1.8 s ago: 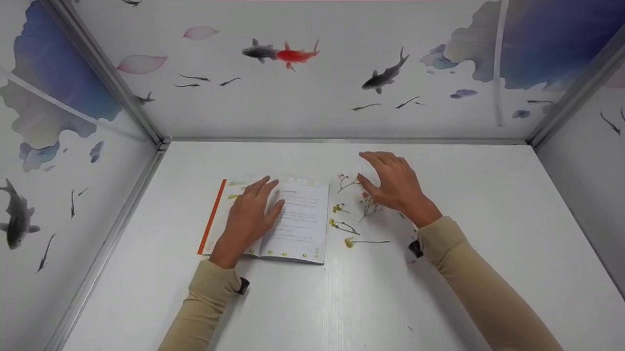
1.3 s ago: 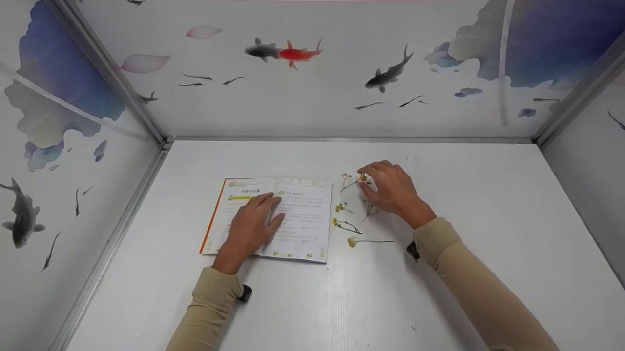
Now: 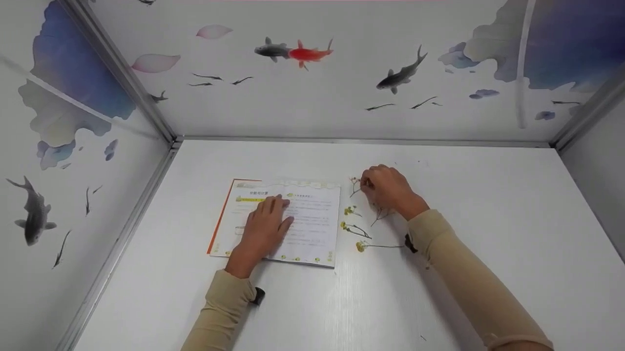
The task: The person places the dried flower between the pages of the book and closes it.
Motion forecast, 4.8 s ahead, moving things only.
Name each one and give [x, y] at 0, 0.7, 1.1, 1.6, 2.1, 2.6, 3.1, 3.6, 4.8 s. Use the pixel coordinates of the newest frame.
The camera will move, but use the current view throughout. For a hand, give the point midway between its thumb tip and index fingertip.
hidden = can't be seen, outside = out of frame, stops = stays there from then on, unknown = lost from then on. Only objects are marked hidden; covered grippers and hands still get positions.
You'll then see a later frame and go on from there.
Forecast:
small orange dried flower sprig: [359, 184] [357, 179] [348, 173] [320, 188] [303, 204] [305, 206] stops
left hand: [295, 211] [295, 210] [295, 211] [294, 208] [296, 212] [297, 213] [297, 214] [298, 214] [335, 239]
right hand: [368, 187] [369, 180] [358, 177] [330, 193] [315, 203] [316, 206] [337, 197] stops

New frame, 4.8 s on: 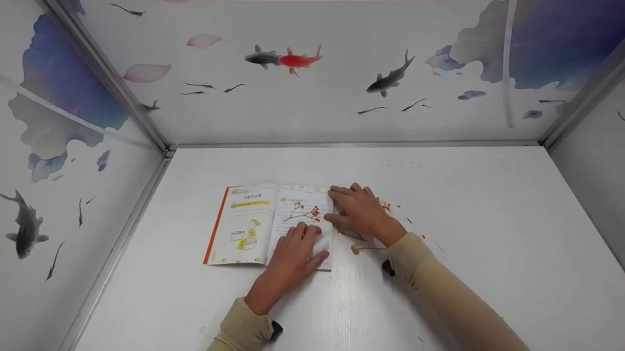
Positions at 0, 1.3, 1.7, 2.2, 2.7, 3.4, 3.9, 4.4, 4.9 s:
small orange dried flower sprig: [303, 213] [287, 203] [282, 200] hidden hidden hidden hidden hidden hidden
left hand: [330, 242] [307, 229] [290, 223] [270, 218] [241, 220] [231, 235] [250, 228] [266, 224] [266, 224]
right hand: [331, 204] [327, 210] [327, 209] [327, 210] [327, 211] [327, 210] [327, 210] [331, 206] [372, 205]

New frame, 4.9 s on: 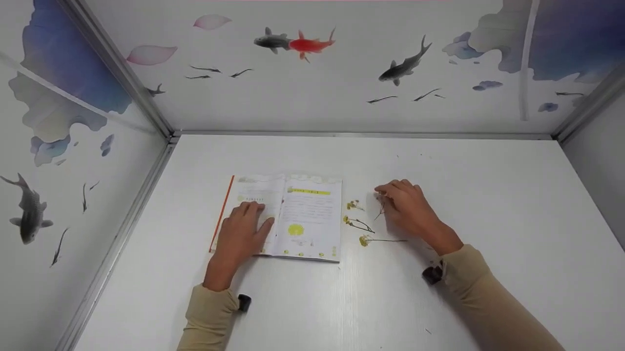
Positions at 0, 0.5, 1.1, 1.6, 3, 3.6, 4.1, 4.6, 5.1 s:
short yellow dried flower sprig: [355, 205] [355, 205] [354, 207] [354, 207] [308, 200] stops
left hand: [273, 213] [274, 213] [274, 214] [274, 214] [280, 217] [281, 217] [281, 217] [281, 216] [324, 240]
right hand: [381, 196] [374, 213] [369, 208] [371, 207] [325, 200] [327, 197] [338, 193] stops

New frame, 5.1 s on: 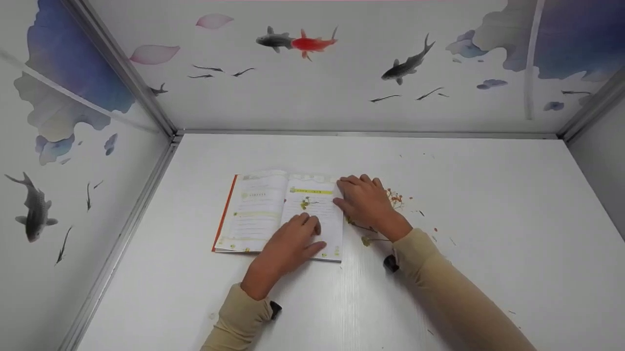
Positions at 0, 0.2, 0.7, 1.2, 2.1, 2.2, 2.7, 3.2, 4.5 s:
left hand: [326, 240] [336, 243] [339, 231] [335, 220] [319, 219] [316, 217] [296, 209] [267, 203] [246, 219]

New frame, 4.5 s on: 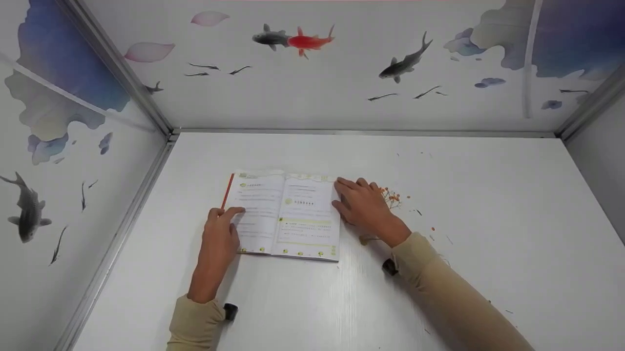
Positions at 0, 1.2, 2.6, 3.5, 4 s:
bushy orange dried flower sprig: [391, 198] [391, 198] [382, 197] [375, 201] [370, 207]
left hand: [243, 218] [285, 210] stops
right hand: [338, 195] [339, 194] [385, 215] [401, 213] [405, 213]

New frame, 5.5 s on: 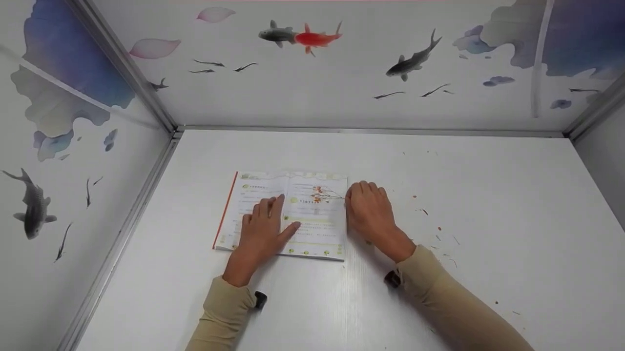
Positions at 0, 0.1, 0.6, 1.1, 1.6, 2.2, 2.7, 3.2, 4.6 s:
bushy orange dried flower sprig: [324, 194] [319, 194] [309, 204] [311, 202] [311, 202] [311, 202] [311, 202] [311, 202] [297, 193]
left hand: [295, 211] [295, 211] [295, 211] [295, 211] [295, 211] [306, 214] [344, 239] [346, 231] [317, 212]
right hand: [356, 199] [351, 199] [339, 201] [343, 191] [346, 191] [346, 191] [346, 191] [346, 191] [340, 195]

